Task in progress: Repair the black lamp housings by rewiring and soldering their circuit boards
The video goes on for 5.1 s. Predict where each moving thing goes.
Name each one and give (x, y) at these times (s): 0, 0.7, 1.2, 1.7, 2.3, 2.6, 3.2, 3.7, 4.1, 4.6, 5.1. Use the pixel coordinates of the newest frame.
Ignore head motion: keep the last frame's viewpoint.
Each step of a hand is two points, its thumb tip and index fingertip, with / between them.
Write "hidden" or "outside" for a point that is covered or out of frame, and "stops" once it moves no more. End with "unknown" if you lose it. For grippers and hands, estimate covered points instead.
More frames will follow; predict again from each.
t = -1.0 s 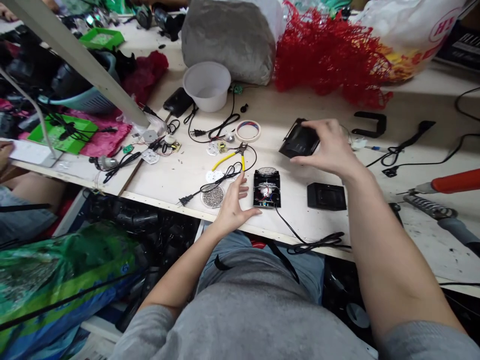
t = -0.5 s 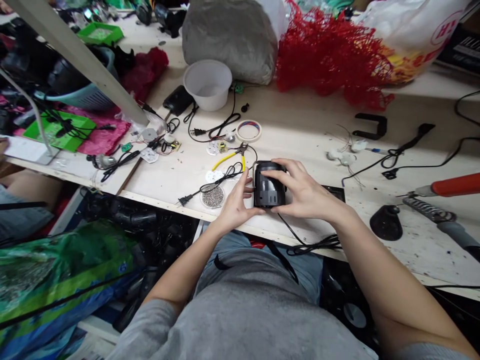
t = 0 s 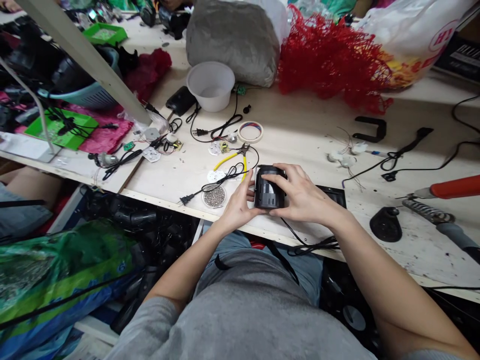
black lamp housing cover: (271, 187) (271, 187) (270, 186) (271, 185) (273, 177) (271, 171) (279, 175) (283, 186) (297, 200) (303, 175) (280, 74)
black LED lamp body with cord: (269, 193) (268, 193) (269, 192) (271, 191) (273, 183) (272, 178) (280, 182) (282, 195) (297, 207) (305, 181) (282, 91)
left hand: (269, 209)/(251, 169) (269, 210)/(254, 170) (270, 208)/(254, 169) (279, 193)/(257, 157) (286, 189)/(277, 175) (275, 175)/(270, 170) (277, 193)/(280, 173) (287, 218)/(281, 188) (293, 229)/(296, 180) (309, 194)/(310, 165) (257, 78)/(266, 83)
right hand: (270, 210)/(261, 177) (268, 209)/(261, 176) (268, 209)/(259, 179) (268, 212)/(262, 177) (267, 197)/(278, 178) (276, 196)/(283, 187) (297, 208)/(295, 217) (315, 209)/(315, 208) (289, 218)/(313, 182) (304, 217)/(320, 173) unknown

